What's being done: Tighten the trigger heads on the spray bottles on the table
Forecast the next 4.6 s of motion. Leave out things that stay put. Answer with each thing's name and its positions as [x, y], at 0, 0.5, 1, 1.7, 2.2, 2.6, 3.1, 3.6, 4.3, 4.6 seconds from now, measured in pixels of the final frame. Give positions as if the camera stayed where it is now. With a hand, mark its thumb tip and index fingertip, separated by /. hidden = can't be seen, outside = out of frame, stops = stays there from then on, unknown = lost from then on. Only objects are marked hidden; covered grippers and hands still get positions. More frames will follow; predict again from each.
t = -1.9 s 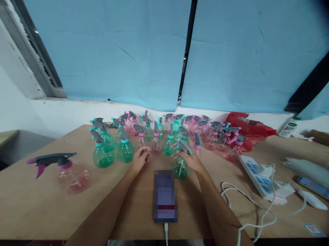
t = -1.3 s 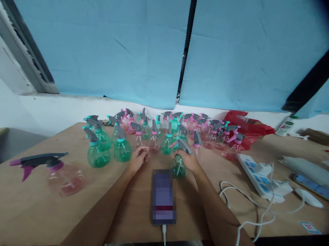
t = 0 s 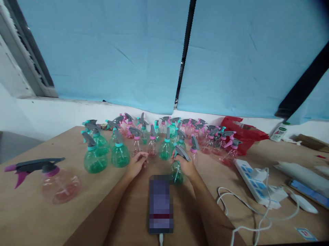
green spray bottle: [177, 169] [176, 169] [177, 169] [176, 161] [219, 154] [206, 159] [204, 157] stops
pink spray bottle: [195, 152] [195, 152] [195, 152] [195, 152] [195, 152] [195, 152] [195, 152] [183, 159] [176, 165] [175, 166]
right hand: [175, 156]/[173, 154] [175, 157]/[174, 155] [175, 157]/[173, 155] [176, 156]/[176, 148] [221, 147]/[229, 142] [207, 151]/[211, 149] [195, 150]/[207, 137] [189, 147]/[196, 138] [176, 158]/[176, 156] [174, 158]/[173, 156]

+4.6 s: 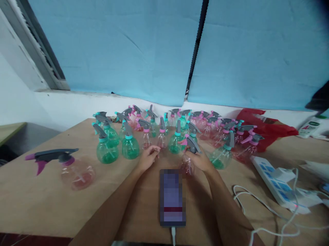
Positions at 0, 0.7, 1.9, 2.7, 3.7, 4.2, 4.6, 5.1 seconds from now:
pink spray bottle: [189, 161] [187, 160] [187, 158] [204, 155] [217, 150] stops
right hand: [185, 151]/[184, 149] [183, 150]/[181, 145] [182, 149]/[182, 147] [204, 139]/[210, 134] [187, 141]/[194, 127] [191, 139]/[191, 129] unknown

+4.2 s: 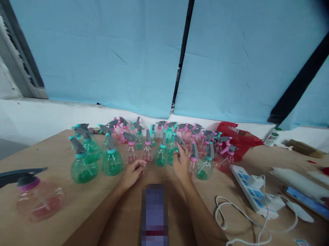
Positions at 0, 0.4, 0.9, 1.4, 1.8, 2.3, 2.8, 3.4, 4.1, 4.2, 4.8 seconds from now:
green spray bottle: [174, 152] [174, 152] [174, 152] [174, 152] [175, 163] [175, 169] [174, 175] [171, 178] stops

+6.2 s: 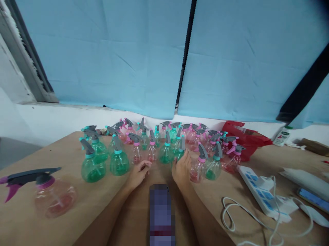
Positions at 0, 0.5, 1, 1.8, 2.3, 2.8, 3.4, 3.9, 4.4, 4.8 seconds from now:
green spray bottle: [166, 152] [166, 152] [163, 157] [169, 171] [169, 170] [170, 169] [164, 161] [167, 145] stops
left hand: [151, 165]/[152, 166] [151, 164]/[151, 166] [151, 164]/[152, 166] [151, 164]/[152, 166] [161, 179]/[160, 181] [161, 179]/[159, 182] [161, 181]/[159, 183] [162, 183]/[159, 185] [162, 182]/[159, 185] [160, 180]/[158, 184]
right hand: [178, 159]/[185, 149] [169, 155]/[173, 148] [165, 148]/[168, 140] [168, 161]/[161, 158] [168, 159]/[162, 157] [169, 159]/[163, 155] [165, 148]/[164, 143] [163, 142]/[173, 135] [150, 138]/[151, 130] [154, 138]/[153, 133]

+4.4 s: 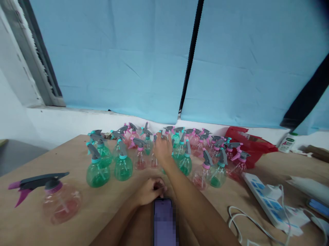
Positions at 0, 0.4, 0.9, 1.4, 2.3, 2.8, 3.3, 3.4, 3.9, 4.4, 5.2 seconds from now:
pink spray bottle: [154, 158] [155, 158] [168, 171] [166, 177] [166, 179] [166, 179] [164, 179] [159, 177] [156, 158] hidden hidden
pink spray bottle: [140, 157] [140, 157] [140, 157] [140, 157] [140, 157] [140, 157] [140, 157] [140, 157] [140, 157] [140, 157] [152, 153]
left hand: [167, 188]/[164, 191] [165, 186]/[163, 190] [158, 176]/[161, 178] [157, 175]/[160, 177] [158, 177]/[161, 177] [155, 176]/[154, 181] [153, 173]/[153, 178] [151, 169]/[150, 175] [146, 164]/[146, 172] [150, 167]/[150, 174] [160, 175]/[158, 181]
right hand: [155, 142]/[156, 135] [160, 143]/[159, 138] [174, 160]/[178, 153] [164, 163]/[162, 157] [165, 168]/[159, 165] [165, 168]/[159, 167] [161, 166]/[154, 162] [157, 163]/[151, 158] [153, 144]/[159, 139] [139, 143]/[142, 131] [160, 134]/[160, 130]

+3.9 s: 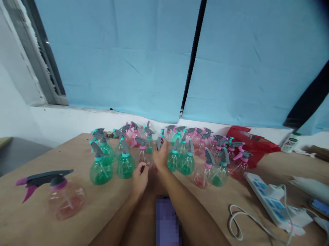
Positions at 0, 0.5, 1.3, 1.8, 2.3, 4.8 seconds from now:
pink spray bottle: [143, 154] [143, 154] [155, 152] [171, 176] [173, 177] [140, 157]
left hand: [148, 163]/[148, 170] [152, 166]/[152, 172] [162, 173]/[159, 179] [159, 170]/[156, 177] [161, 170]/[157, 178] [161, 175]/[163, 174]
right hand: [155, 143]/[160, 138] [141, 141]/[144, 130] [162, 133]/[163, 129] [167, 161]/[165, 154] [171, 165]/[167, 165] [136, 140]/[137, 133]

